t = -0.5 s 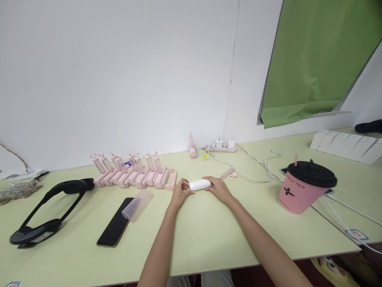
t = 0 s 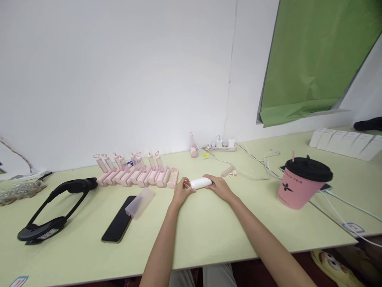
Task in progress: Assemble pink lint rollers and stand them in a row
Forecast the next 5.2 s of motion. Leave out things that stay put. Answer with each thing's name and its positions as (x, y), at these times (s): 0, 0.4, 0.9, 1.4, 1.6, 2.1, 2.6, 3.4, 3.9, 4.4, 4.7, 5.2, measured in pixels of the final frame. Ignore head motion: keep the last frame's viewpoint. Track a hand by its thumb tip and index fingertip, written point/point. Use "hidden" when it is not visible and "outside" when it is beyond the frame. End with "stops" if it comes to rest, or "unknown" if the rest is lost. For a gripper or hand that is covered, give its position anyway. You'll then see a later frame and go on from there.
white lint roll: (201, 183) (201, 184) (200, 183) (200, 182) (201, 182) (201, 178) (209, 175) (215, 175) (209, 173) (209, 172) (211, 171) (218, 170)
round pink end cap: (188, 185) (189, 186) (188, 185) (187, 184) (184, 184) (185, 179) (185, 179) (185, 179) (185, 179) (185, 179) (185, 179) (191, 178)
round pink end cap: hidden hidden hidden hidden hidden hidden (220, 181) (217, 169) (211, 167) hidden hidden hidden
left hand: (195, 191)/(190, 183) (195, 190)/(191, 189) (194, 190)/(189, 184) (192, 188)/(187, 182) (188, 182)/(185, 177) (176, 176)/(178, 170) (207, 181)/(204, 167) (216, 179)/(212, 166) (212, 176)/(209, 164) (211, 175)/(209, 167) (214, 180)/(207, 165) (187, 183)/(189, 180)
right hand: (207, 187)/(203, 177) (208, 187)/(203, 177) (207, 187)/(203, 177) (207, 187)/(203, 177) (208, 185)/(204, 173) (212, 181)/(208, 173) (219, 185)/(219, 180) (218, 169)/(217, 166) (215, 172)/(211, 166) (213, 173)/(210, 167) (215, 171)/(214, 166) (224, 167)/(227, 167)

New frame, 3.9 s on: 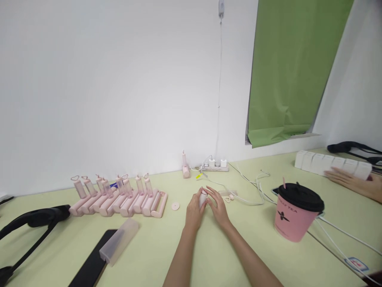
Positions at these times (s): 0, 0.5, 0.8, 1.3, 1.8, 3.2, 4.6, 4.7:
white lint roll: (202, 199) (202, 198) (204, 196) (212, 194) (207, 197) (186, 197) (178, 195) (178, 195)
pink handle plug with loop: (231, 197) (231, 197) (231, 197) (231, 197) (231, 197) (231, 197) (218, 194) (218, 194)
round pink end cap: (175, 206) (175, 206) (175, 206) (183, 204) (191, 203) (175, 198) hidden hidden
left hand: (205, 201)/(202, 188) (204, 200)/(202, 191) (208, 207)/(200, 189) (178, 210)/(180, 206) (198, 203)/(193, 195) (181, 201)/(175, 196) (171, 201)/(161, 196) (172, 201)/(163, 195)
right hand: (208, 198)/(204, 190) (206, 199)/(203, 191) (208, 196)/(207, 189) (217, 191)/(221, 190) (212, 194)/(216, 192) (210, 201)/(207, 196) (223, 194)/(216, 189) (222, 195)/(216, 192)

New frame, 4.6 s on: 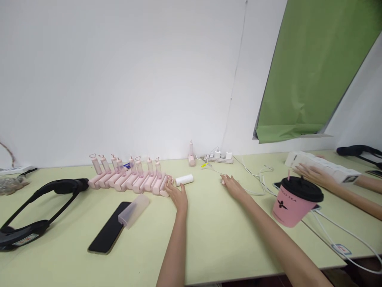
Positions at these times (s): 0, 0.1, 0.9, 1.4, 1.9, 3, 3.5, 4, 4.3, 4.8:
translucent pink roller handle: hidden hidden (208, 189) (210, 195) (211, 194) (213, 202) (212, 191) (216, 188) (222, 182) (222, 182)
pink handle plug with loop: (223, 181) (224, 181) (221, 188) (216, 191) (215, 193) (214, 203) (218, 197) (221, 191) (227, 187) (227, 187)
left hand: (180, 184)/(171, 178) (180, 184)/(173, 178) (207, 197)/(207, 189) (208, 198)/(205, 190) (208, 198)/(207, 194) (206, 202)/(207, 205) (205, 194)/(206, 191) (191, 188)/(184, 181) (174, 185)/(169, 182) (160, 191)/(155, 195)
right hand: (227, 182)/(221, 177) (226, 183)/(220, 181) (219, 188)/(217, 186) (218, 194)/(212, 189) (216, 193)/(214, 195) (216, 202)/(216, 204) (211, 195)/(210, 191) (219, 190)/(219, 187) (196, 186)/(200, 175) (182, 186)/(184, 183)

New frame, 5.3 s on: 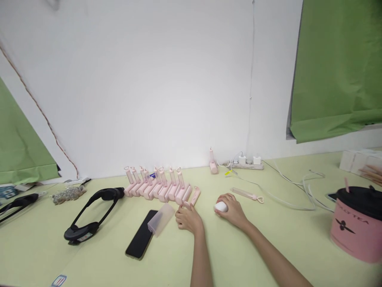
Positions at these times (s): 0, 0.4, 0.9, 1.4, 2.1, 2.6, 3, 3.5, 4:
white lint roll: (221, 206) (227, 195) (225, 200) (226, 198) (234, 202) (232, 204) (226, 194) (225, 203) (220, 202)
pink roller holder frame: (193, 197) (208, 196) (218, 204) (220, 203) (229, 211) (229, 212) (227, 203) (228, 211) (225, 213)
left hand: (188, 205)/(183, 208) (207, 202)/(203, 200) (224, 208)/(217, 197) (223, 205)/(220, 199) (229, 210)/(224, 199) (230, 214)/(224, 198) (222, 204)/(213, 193) (233, 214)/(222, 191) (231, 211)/(218, 193)
right hand: (217, 210)/(218, 205) (222, 197)/(224, 191) (223, 203)/(222, 195) (233, 200)/(224, 191) (236, 209)/(229, 195) (233, 212)/(227, 198) (233, 193)/(231, 184) (226, 201)/(222, 191) (227, 198)/(224, 196)

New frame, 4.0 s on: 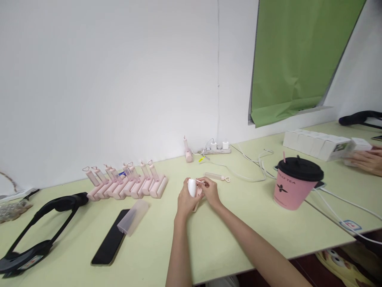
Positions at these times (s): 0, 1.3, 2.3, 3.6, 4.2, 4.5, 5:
white lint roll: (192, 187) (204, 189) (207, 194) (184, 183) (185, 184) (187, 185) (190, 184)
pink roller holder frame: (198, 196) (212, 198) (213, 200) (190, 184) (191, 184) (193, 187) (197, 187)
translucent pink roller handle: (213, 175) (213, 175) (213, 175) (197, 183) (198, 183) (199, 187) (203, 188)
left hand: (202, 193)/(190, 179) (211, 193)/(200, 181) (214, 201)/(199, 182) (188, 179)/(185, 179) (189, 180)/(186, 179) (192, 182)/(187, 179) (195, 184)/(192, 180)
right hand: (198, 182)/(196, 181) (205, 178)/(205, 178) (207, 172)/(202, 174) (201, 185)/(203, 183) (203, 185)/(204, 182) (203, 189)/(206, 187) (203, 192)/(211, 193)

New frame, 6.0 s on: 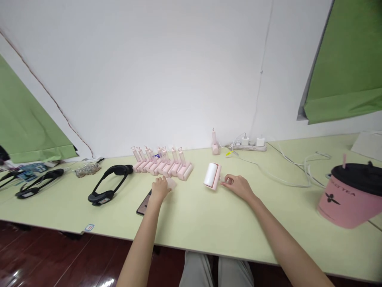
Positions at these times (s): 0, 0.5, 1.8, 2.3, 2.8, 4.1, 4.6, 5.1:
white lint roll: (211, 175) (215, 175) (217, 176) (217, 176) (218, 175) (218, 178) (218, 174) (218, 178)
pink roller holder frame: (217, 177) (220, 177) (224, 179) stops
translucent pink roller handle: (224, 180) (229, 181) (232, 181) stops
translucent roller cover: (169, 184) (207, 173) (214, 176) (209, 175) (211, 176) (215, 179) stops
left hand: (171, 190)/(167, 182) (208, 171)/(204, 165) (211, 172)/(212, 168) (206, 170)/(206, 167) (207, 171)/(207, 168) (211, 173)/(210, 170) (210, 170)/(210, 169) (217, 175)/(214, 169)
right hand: (223, 183)/(227, 184) (225, 184)/(229, 184) (229, 182)/(232, 182) (229, 181)/(232, 182) (230, 182)/(233, 182) (228, 185)/(233, 187) stops

